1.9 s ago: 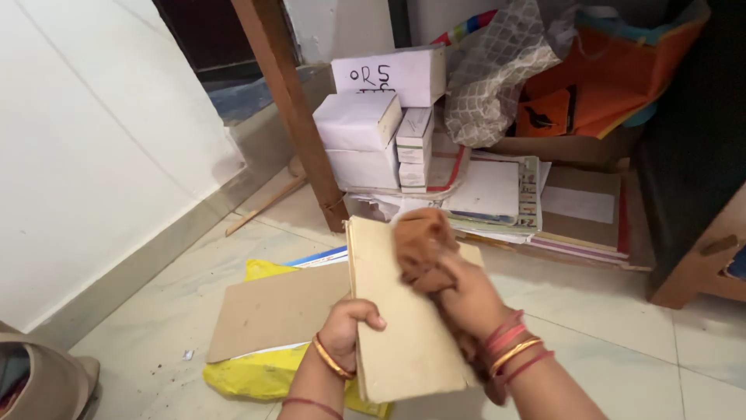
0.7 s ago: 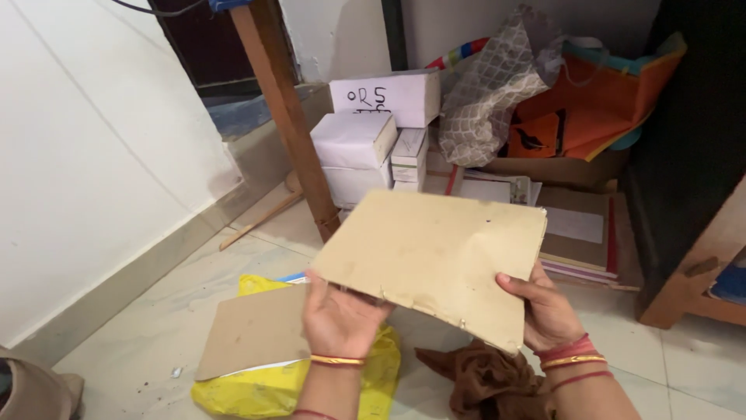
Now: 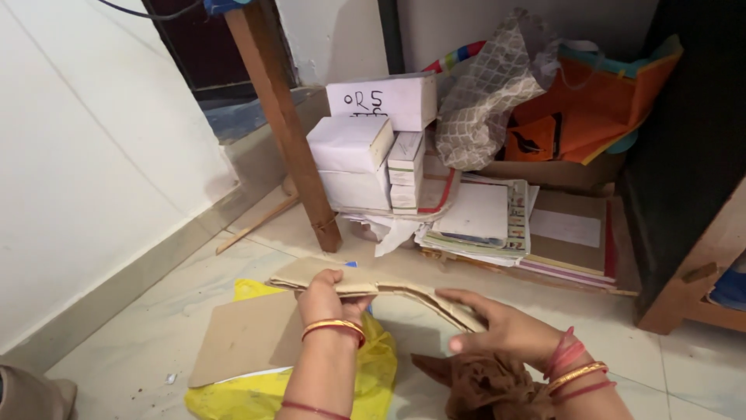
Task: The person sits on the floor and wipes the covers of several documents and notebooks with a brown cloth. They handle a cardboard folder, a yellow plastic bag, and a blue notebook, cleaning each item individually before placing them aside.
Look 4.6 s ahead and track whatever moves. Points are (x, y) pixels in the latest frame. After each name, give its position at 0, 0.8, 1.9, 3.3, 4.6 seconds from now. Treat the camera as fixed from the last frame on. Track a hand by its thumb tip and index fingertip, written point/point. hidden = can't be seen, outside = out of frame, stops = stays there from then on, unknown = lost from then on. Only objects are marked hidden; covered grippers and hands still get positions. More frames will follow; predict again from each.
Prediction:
brown cardboard folder with large white label: (379, 294) (403, 272) (607, 211) (580, 230) (573, 227)
brown-covered notebook with colorful sticker: (248, 337) (248, 337) (248, 337) (248, 337) (282, 336)
left hand: (336, 271)/(336, 265) (345, 304)/(363, 305) (457, 249)/(444, 235) (357, 344)/(356, 287) (244, 354)/(215, 362)
right hand: (452, 342)/(440, 292) (480, 282)/(463, 275) (603, 261)/(623, 243) (581, 245)/(568, 248) (424, 308)/(417, 305)

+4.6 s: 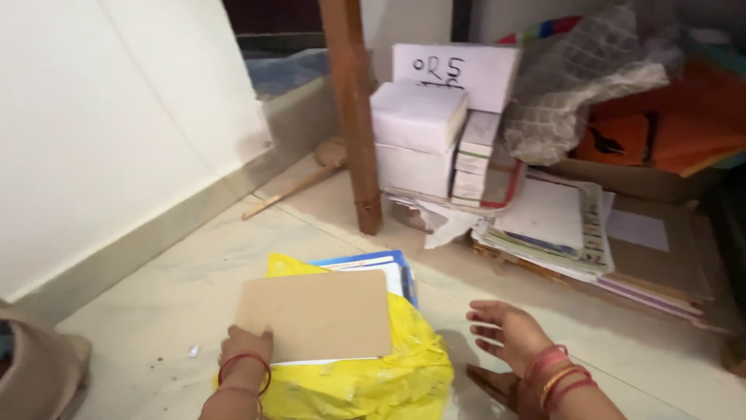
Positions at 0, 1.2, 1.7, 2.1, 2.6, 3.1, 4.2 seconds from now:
brown-covered notebook with colorful sticker: (315, 316) (336, 263) (431, 265) (523, 310) (531, 317) (540, 301) (462, 268)
brown cloth: (504, 388) (540, 401) (640, 316) (508, 314) (578, 334) (506, 307) (543, 405)
left hand: (271, 329)/(238, 333) (263, 304)/(250, 268) (336, 310)/(327, 276) (435, 325)/(433, 280) (461, 333)/(460, 286) (437, 321)/(433, 272) (382, 306)/(362, 266)
right hand: (484, 310)/(473, 305) (534, 363)/(533, 344) (679, 306)/(695, 292) (493, 325)/(493, 281) (571, 303)/(581, 278) (485, 339)/(459, 284) (521, 399)/(505, 379)

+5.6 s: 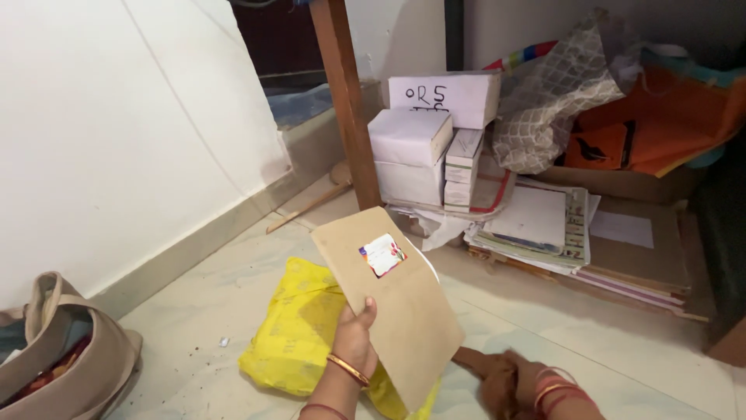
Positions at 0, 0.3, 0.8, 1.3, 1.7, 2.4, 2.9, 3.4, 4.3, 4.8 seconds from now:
brown-covered notebook with colorful sticker: (392, 301) (397, 299) (466, 283) (413, 248) (421, 265) (490, 254) (547, 286) (716, 205) (644, 257) (640, 251)
brown cloth: (501, 379) (519, 292) (505, 301) (430, 393) (432, 419) stops
left hand: (373, 298)/(378, 286) (383, 304)/(384, 285) (454, 322)/(458, 296) (393, 259)/(384, 238) (385, 264)/(379, 242) (429, 301)/(412, 277) (467, 292)/(440, 241) (516, 292)/(511, 261) (402, 327)/(366, 290) (403, 335)/(368, 296)
right hand: (505, 363)/(518, 317) (537, 282)/(542, 255) (513, 283)/(510, 259) (464, 401)/(446, 399) (523, 288)/(495, 287) (540, 278)/(542, 247) (533, 291)/(517, 281) (698, 271)/(714, 263) (651, 313)/(698, 314) (631, 297)/(627, 298)

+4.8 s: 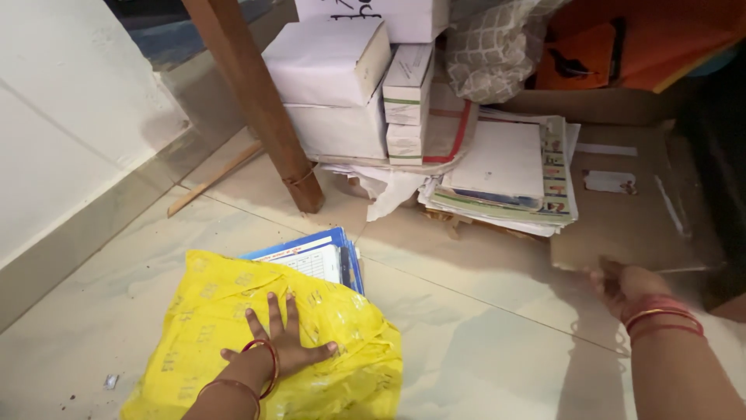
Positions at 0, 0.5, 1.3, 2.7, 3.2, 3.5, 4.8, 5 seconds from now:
brown-covered notebook with colorful sticker: (632, 210) (623, 178) (572, 217) stops
yellow plastic bag: (270, 344) (270, 344) (270, 344) (128, 280) outside (67, 352) (308, 300) (308, 305)
left hand: (337, 351)/(291, 299) (340, 355)/(293, 300) (323, 359)/(281, 304) (49, 352)/(87, 328) outside outside (265, 414)/(265, 404) (259, 419)/(248, 409)
right hand: (607, 257)/(601, 258) (626, 215)/(615, 208) (414, 302)/(423, 291) (167, 332)/(196, 293) (401, 419)/(421, 380) (195, 413)/(173, 413) (403, 378)/(411, 379) (417, 370)/(429, 348)

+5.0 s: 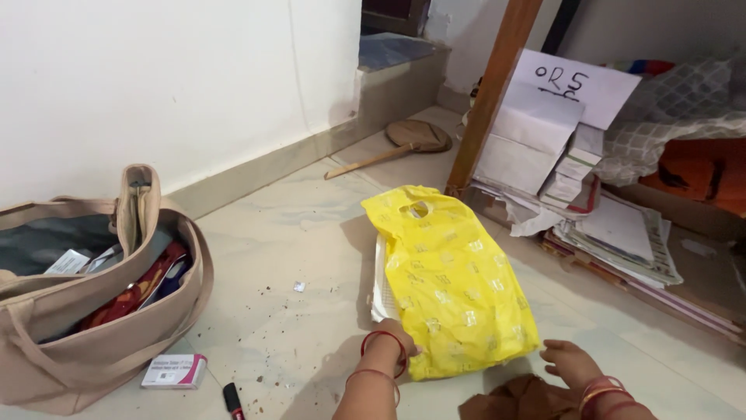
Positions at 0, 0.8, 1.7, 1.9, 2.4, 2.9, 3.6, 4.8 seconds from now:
yellow plastic bag: (452, 283) (393, 298) (410, 325) (412, 325) (404, 346) (396, 350) (435, 300) (400, 278)
left hand: (421, 352)/(400, 346) (307, 277)/(279, 297) (370, 291)/(359, 278) (361, 292)/(346, 281) (314, 312)/(297, 323) (309, 319)/(289, 325) (339, 255)/(339, 258) (280, 271)/(291, 270)
right hand: (541, 352)/(541, 342) (498, 381)/(489, 378) (530, 398)/(518, 397) (545, 342)/(531, 331) (462, 323)/(453, 332) (450, 329)/(444, 334) (495, 365)/(488, 363) (670, 330)/(667, 325)

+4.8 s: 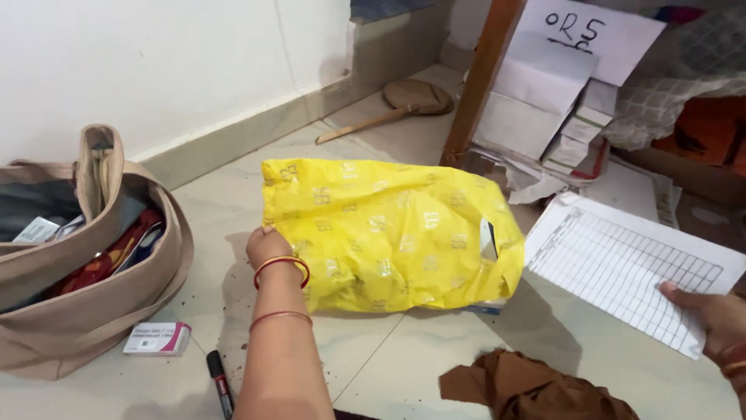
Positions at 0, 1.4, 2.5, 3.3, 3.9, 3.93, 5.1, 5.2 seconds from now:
yellow plastic bag: (390, 237) (408, 163) (543, 51) (712, 189) (696, 247) (684, 246) (567, 263) (567, 283)
white paper with printed table: (629, 271) (459, 249) (459, 249) (459, 249) (459, 249) (459, 249) hidden hidden
left hand: (270, 227)/(280, 228) (354, 113)/(356, 107) outside outside/(705, 52) (626, 192)/(615, 203) (618, 193)/(608, 201) (520, 175)/(512, 169) (488, 190)/(474, 182)
right hand: (663, 290)/(661, 285) (551, 246)/(552, 239) (602, 277)/(594, 269) (666, 266)/(682, 239) outside/(724, 235) outside/(708, 240) (650, 270)/(635, 252) (673, 263)/(671, 239)

